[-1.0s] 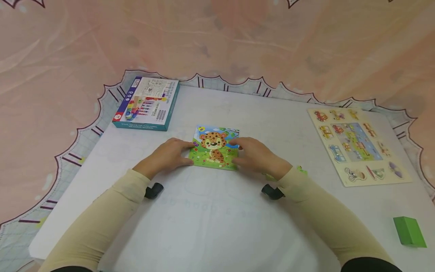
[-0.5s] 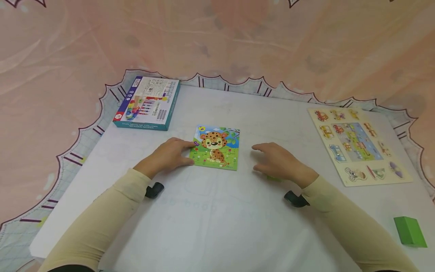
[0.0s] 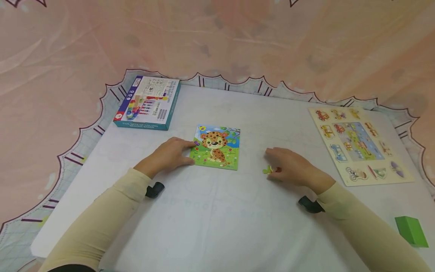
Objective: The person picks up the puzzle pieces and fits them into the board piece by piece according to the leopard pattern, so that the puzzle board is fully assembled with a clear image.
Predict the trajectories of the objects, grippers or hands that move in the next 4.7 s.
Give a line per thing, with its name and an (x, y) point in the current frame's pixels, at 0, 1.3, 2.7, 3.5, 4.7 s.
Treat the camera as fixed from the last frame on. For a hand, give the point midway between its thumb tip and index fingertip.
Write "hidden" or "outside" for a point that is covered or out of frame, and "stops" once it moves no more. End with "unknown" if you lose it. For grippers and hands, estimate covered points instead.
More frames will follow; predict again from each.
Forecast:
jigsaw piece with orange leopard body: (271, 172) (271, 171) (252, 165) (240, 162) (223, 156)
right hand: (262, 164) (272, 170) (253, 165) (238, 164) (218, 159)

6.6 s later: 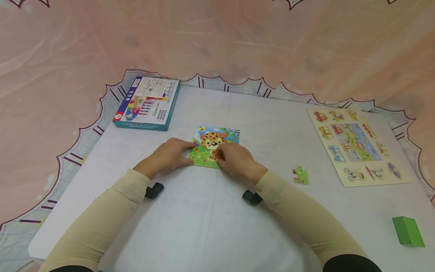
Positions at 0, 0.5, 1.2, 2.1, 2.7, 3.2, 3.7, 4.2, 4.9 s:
green corner jigsaw piece: (300, 176) (300, 176) (300, 176) (300, 174) (300, 172) (300, 175) (300, 173) (293, 170) (276, 167)
right hand: (213, 157) (213, 157) (213, 156) (263, 163) (290, 172) (297, 175) (297, 176) (292, 173) (274, 169)

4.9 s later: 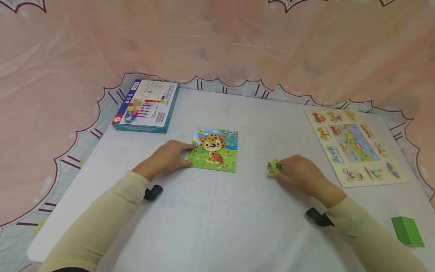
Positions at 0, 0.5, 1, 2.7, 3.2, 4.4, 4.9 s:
green corner jigsaw piece: (274, 168) (262, 168) (251, 167) (231, 160) stops
right hand: (272, 170) (260, 171) (249, 170) (225, 163) (224, 162) (221, 162) (221, 162)

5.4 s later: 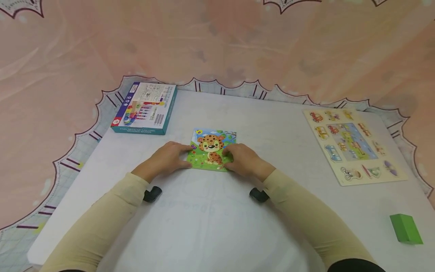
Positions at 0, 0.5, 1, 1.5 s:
right hand: (219, 160) (220, 159) (221, 158) (246, 150)

